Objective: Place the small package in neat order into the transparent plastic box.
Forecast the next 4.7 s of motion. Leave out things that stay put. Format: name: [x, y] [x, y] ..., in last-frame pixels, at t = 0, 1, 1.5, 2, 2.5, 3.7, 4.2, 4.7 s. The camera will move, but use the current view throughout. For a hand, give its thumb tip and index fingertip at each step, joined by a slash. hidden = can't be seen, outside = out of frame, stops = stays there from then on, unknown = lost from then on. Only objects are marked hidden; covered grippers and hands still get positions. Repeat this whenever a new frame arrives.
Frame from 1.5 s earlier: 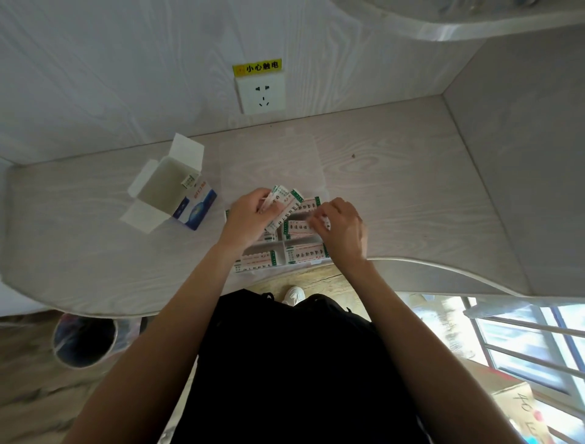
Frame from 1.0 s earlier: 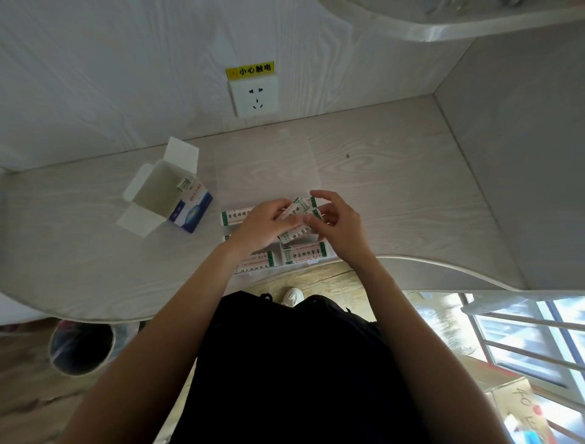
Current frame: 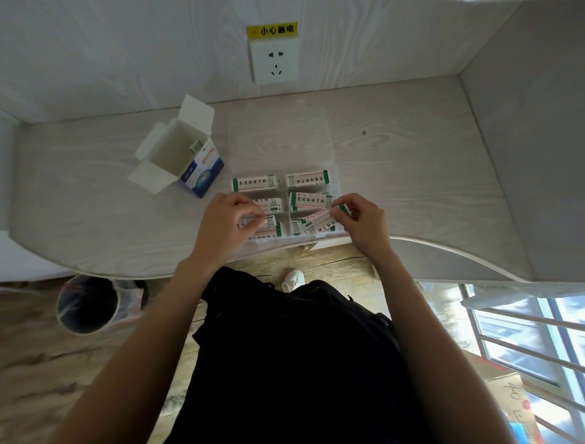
blue and white cardboard box: [185, 154] [185, 154] [185, 154] [185, 154] [185, 154] [198, 121] [209, 123] [222, 134]
small white and green packet: [324, 219] [314, 223] [293, 215] [263, 233] stops
left hand: [264, 220]/[261, 216] [264, 231]/[256, 220] [251, 220]/[249, 217] [251, 233]/[246, 222] [245, 223]/[237, 219] [186, 157]/[167, 98] [197, 162]/[176, 103] [208, 172]/[193, 112]
right hand: [332, 209]/[332, 209] [323, 213]/[331, 214] [303, 204]/[303, 207] [271, 220]/[278, 222] [279, 196]/[283, 196] [224, 148]/[205, 136] [242, 147]/[225, 145] [264, 147]/[247, 151]

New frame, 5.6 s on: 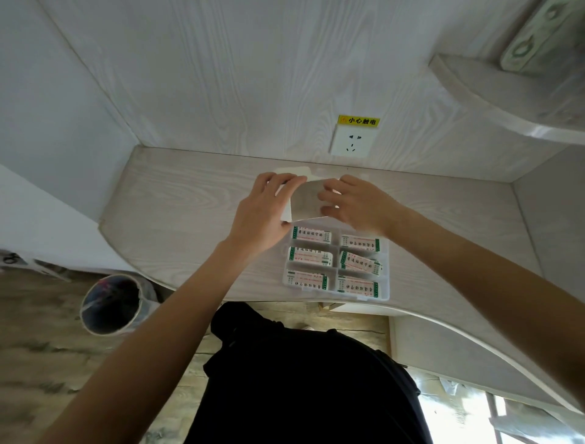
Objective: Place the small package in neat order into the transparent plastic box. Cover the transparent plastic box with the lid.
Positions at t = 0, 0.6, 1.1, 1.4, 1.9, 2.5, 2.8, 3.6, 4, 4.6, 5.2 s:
blue and white cardboard box: [309, 198] [272, 191] [252, 196] stops
small white and green packet: hidden [301, 195] [315, 252] [306, 268] [306, 279] [304, 277] [314, 278] stops
left hand: [287, 222]/[300, 180] [264, 217]/[252, 175] [257, 216]/[233, 177] [296, 264]/[296, 254] [299, 273]/[296, 263] [294, 265]/[292, 262] [308, 259]/[308, 249] [358, 256]/[352, 243] [355, 256]/[349, 243] [355, 257]/[346, 248] [317, 217]/[320, 208]
right hand: [341, 217]/[329, 216] [315, 190]/[310, 183] [325, 247]/[320, 244] [312, 266]/[308, 264] [312, 283]/[314, 277] [316, 276]/[318, 270] [358, 259]/[358, 256] [357, 259]/[353, 252] [372, 256]/[373, 254] [373, 257]/[372, 254] [396, 234]/[389, 229]

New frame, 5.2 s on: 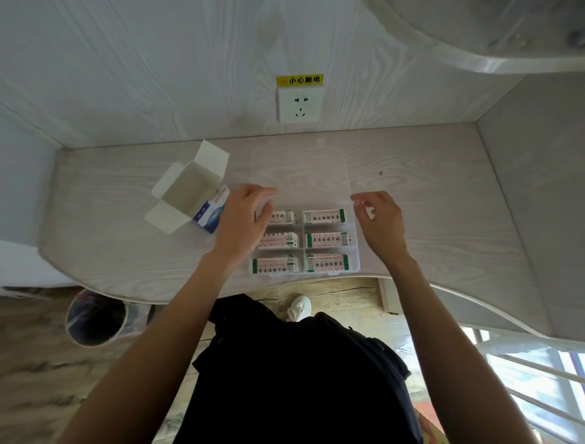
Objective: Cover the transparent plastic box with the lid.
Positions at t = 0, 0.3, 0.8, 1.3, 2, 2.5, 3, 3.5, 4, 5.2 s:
left hand: [271, 200]/[274, 189] [258, 190]/[248, 177] [255, 192]/[256, 182] [243, 192]/[253, 180] [248, 220]/[248, 206] [248, 234]/[252, 224] [273, 260]/[262, 228] [273, 262]/[260, 234] [265, 265]/[249, 238] [269, 271]/[262, 245]
right hand: [359, 202]/[351, 197] [343, 177]/[345, 167] [338, 180]/[348, 166] [374, 157]/[370, 148] [372, 228]/[362, 211] [354, 259]/[361, 235] [347, 260]/[361, 234] [348, 264]/[337, 246] [323, 281]/[306, 265] [307, 269]/[295, 264]

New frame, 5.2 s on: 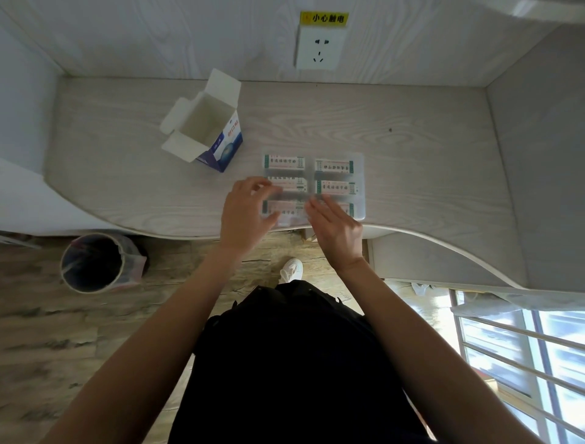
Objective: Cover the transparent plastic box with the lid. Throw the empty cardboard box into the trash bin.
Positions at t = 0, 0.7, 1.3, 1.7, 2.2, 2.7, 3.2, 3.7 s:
blue and white cardboard box: [207, 126] [207, 126] [207, 126] [207, 126] [211, 125] [117, 172] [52, 284] [92, 261]
left hand: [279, 212]/[274, 187] [280, 224]/[287, 190] [283, 221]/[289, 189] [289, 209]/[293, 187] [226, 149]/[171, 118] [110, 210]/[54, 169] [49, 311]/[6, 281] [98, 280]/[70, 270]
right hand: [315, 213]/[305, 207] [314, 220]/[309, 207] [334, 233]/[336, 207] [330, 212]/[336, 190] [221, 123]/[236, 77] [134, 174]/[144, 138] [83, 272]/[76, 259] [114, 266]/[110, 255]

